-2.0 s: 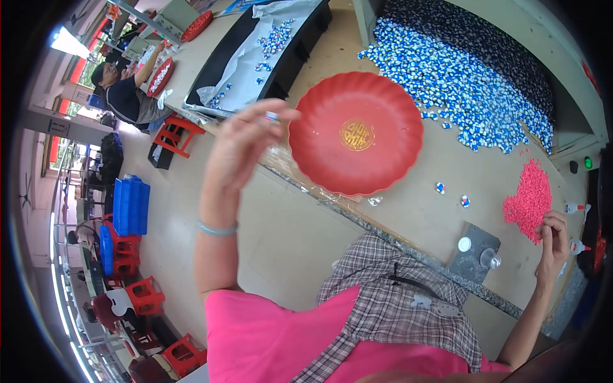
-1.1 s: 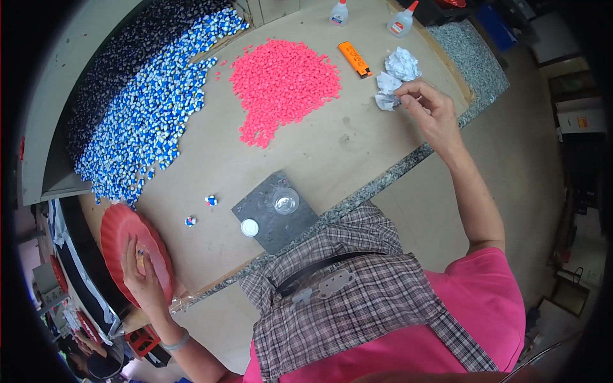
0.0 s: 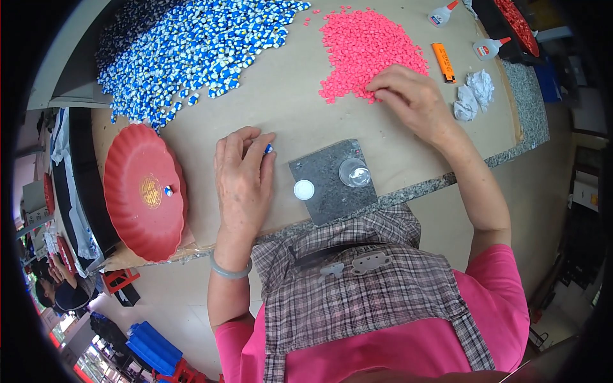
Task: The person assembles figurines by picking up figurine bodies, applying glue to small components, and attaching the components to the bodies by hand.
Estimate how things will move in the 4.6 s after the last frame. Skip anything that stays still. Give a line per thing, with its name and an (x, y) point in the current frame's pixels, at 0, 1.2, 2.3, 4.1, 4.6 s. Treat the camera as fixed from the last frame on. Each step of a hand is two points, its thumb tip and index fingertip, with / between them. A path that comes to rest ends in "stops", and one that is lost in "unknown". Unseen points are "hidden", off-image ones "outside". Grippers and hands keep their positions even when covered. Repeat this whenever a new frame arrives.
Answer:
blue and white figurine: (268, 148) (243, 167) hidden (239, 157) (239, 157)
blue and white figurine: hidden hidden (259, 125) (342, 183) (244, 164)
tiny pink component: hidden (377, 98) (380, 154) (347, 181) (248, 162)
left hand: (267, 156)/(269, 138) (248, 165)/(246, 148) (252, 133)/(257, 117) (337, 188)/(338, 176) (241, 171)/(241, 159)
right hand: (380, 92)/(376, 87) (383, 110)/(377, 107) (383, 150)/(380, 141) (349, 182)/(369, 164) (357, 103)/(355, 97)

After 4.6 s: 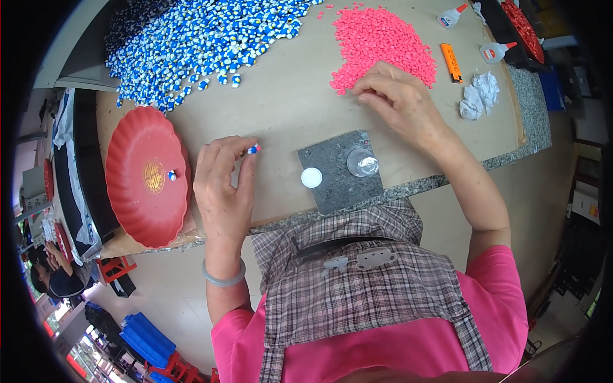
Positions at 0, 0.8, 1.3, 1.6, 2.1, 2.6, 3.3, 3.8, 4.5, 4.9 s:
blue and white figurine: (253, 149) (285, 135) stops
blue and white figurine: hidden hidden (243, 85) (263, 106) (353, 157) (363, 162) (248, 149) (246, 156) stops
blue and white figurine: hidden hidden hidden hidden hidden hidden hidden (250, 63) (252, 81) (291, 125)
tiny pink component: (257, 147) (284, 133) stops
tiny pink component: hidden hidden (383, 164) (379, 166) (380, 164) (367, 160) (250, 150) (252, 156) (252, 156) hidden
left hand: (249, 157)/(250, 145) (242, 86)/(241, 79) (239, 86)/(241, 77) (262, 108)/(265, 94) (350, 163)/(351, 142) (356, 167)/(358, 151) (243, 155)/(243, 145) (245, 77)/(246, 61) (251, 84)/(249, 77) (277, 124)/(289, 110)
right hand: (366, 96)/(364, 90) (376, 118)/(372, 113) (386, 160)/(394, 144) (380, 162)/(391, 148) (384, 161)/(401, 144) (371, 159)/(389, 144) (385, 95)/(386, 89) (386, 96)/(388, 91) (367, 92)/(363, 87) (378, 108)/(374, 104)

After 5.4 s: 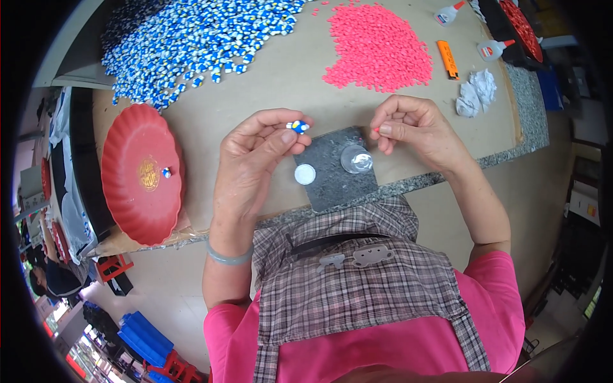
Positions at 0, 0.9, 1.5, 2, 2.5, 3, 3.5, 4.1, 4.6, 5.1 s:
blue and white figurine: (298, 126) (304, 135) (348, 149) (349, 147) (299, 136) (243, 134) stops
blue and white figurine: hidden hidden hidden hidden hidden hidden (244, 68) (254, 90) (295, 139) (307, 148)
tiny pink component: (376, 131) (374, 160) (360, 150) (354, 147) (303, 139) hidden hidden hidden hidden hidden
tiny pink component: hidden hidden hidden hidden hidden hidden hidden (376, 110) (382, 131) (375, 160)
left hand: (292, 133)/(299, 114) (303, 142)/(303, 113) (341, 161)/(342, 141) (342, 158)/(343, 145) (297, 147)/(296, 134) (244, 141)/(244, 128) (242, 77)/(240, 63) (253, 95)/(258, 81) (291, 143)/(298, 126) (302, 154)/(306, 135)
right hand: (380, 126)/(375, 125) (377, 160)/(389, 144) (367, 149)/(385, 130) (358, 148)/(377, 131) (389, 104)/(395, 98) (353, 91)/(351, 85) (351, 89)/(356, 81) (382, 108)/(374, 105) (387, 131)/(383, 128) (383, 159)/(393, 140)

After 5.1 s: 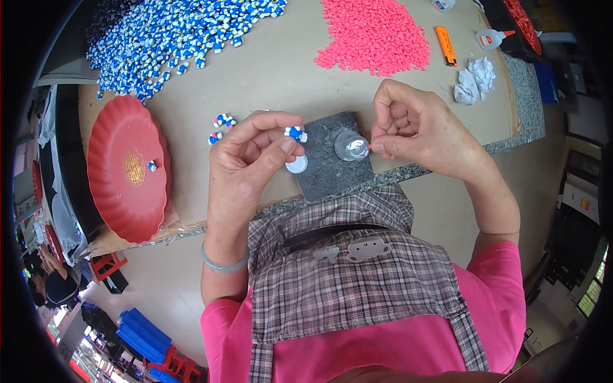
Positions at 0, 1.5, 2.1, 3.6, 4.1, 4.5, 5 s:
blue and white figurine: (296, 134) (343, 137) (232, 132) hidden hidden hidden hidden
blue and white figurine: hidden hidden hidden (266, 111) (278, 115) (289, 115) (295, 120)
tiny pink component: (370, 146) (347, 135) (238, 131) hidden hidden hidden hidden
left hand: (291, 141)/(295, 120) (334, 146)/(337, 138) (227, 135)/(231, 122) (249, 111)/(263, 97) (271, 126)/(278, 101) (283, 128)/(288, 101) unknown
right hand: (378, 145)/(389, 125) (352, 138)/(374, 119) (390, 76)/(390, 72) (377, 95)/(374, 91) (379, 99)/(382, 93) (379, 122)/(383, 119) (380, 130)/(381, 127)

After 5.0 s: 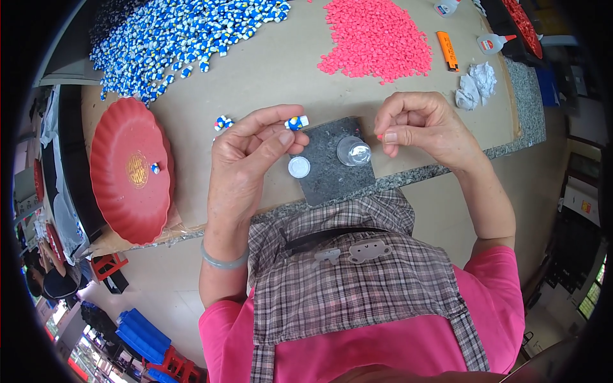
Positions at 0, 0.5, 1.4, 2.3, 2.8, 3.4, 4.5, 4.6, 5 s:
blue and white figurine: (299, 125) (305, 131) (347, 141) (243, 136) (239, 142) stops
blue and white figurine: hidden hidden hidden hidden hidden hidden (315, 146) (316, 147) (342, 141)
tiny pink component: (379, 137) (374, 153) (356, 146) (248, 136) (242, 141) (242, 141) hidden hidden hidden
tiny pink component: hidden hidden hidden hidden hidden (379, 119) (370, 151) (370, 151) (374, 146)
right hand: (382, 136)/(383, 132) (375, 152)/(389, 131) (362, 145)/(387, 124) (403, 87)/(402, 81) (386, 85)/(387, 81) (383, 113)/(379, 110) (373, 151)/(388, 134) (373, 150)/(388, 134) (378, 142)/(396, 122)

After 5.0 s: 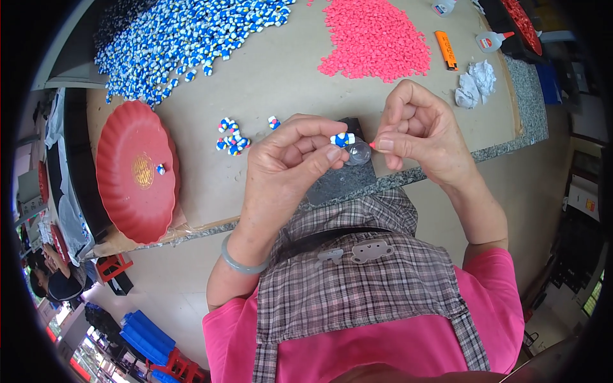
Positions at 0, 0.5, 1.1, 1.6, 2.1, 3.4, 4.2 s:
blue and white figurine: (342, 140) (351, 142) (346, 142) (222, 145) hidden hidden hidden
tiny pink component: (373, 145) (360, 142) (351, 139) hidden hidden hidden hidden
dark gray square slab: (334, 167) (334, 167) (334, 167) (332, 161) (329, 161) (316, 147) (316, 147)
small clear glue cup: (357, 153) (357, 153) (357, 153) (355, 150) (352, 150) (336, 135) (336, 135)
white round cap: (301, 168) (301, 168) (301, 168) (302, 165) (298, 165) (282, 151) (282, 151)
left hand: (338, 151)/(340, 128) (349, 153)/(350, 133) (342, 150)/(343, 132) (217, 156)/(217, 135) (258, 133)/(265, 116) (229, 58)/(227, 43) (246, 60)/(252, 46)
right hand: (377, 140)/(394, 121) (367, 139)/(384, 125) (359, 143)/(372, 131) (375, 189)/(360, 104) (364, 186)/(343, 112) (365, 77)/(364, 68) (368, 93)/(369, 86)

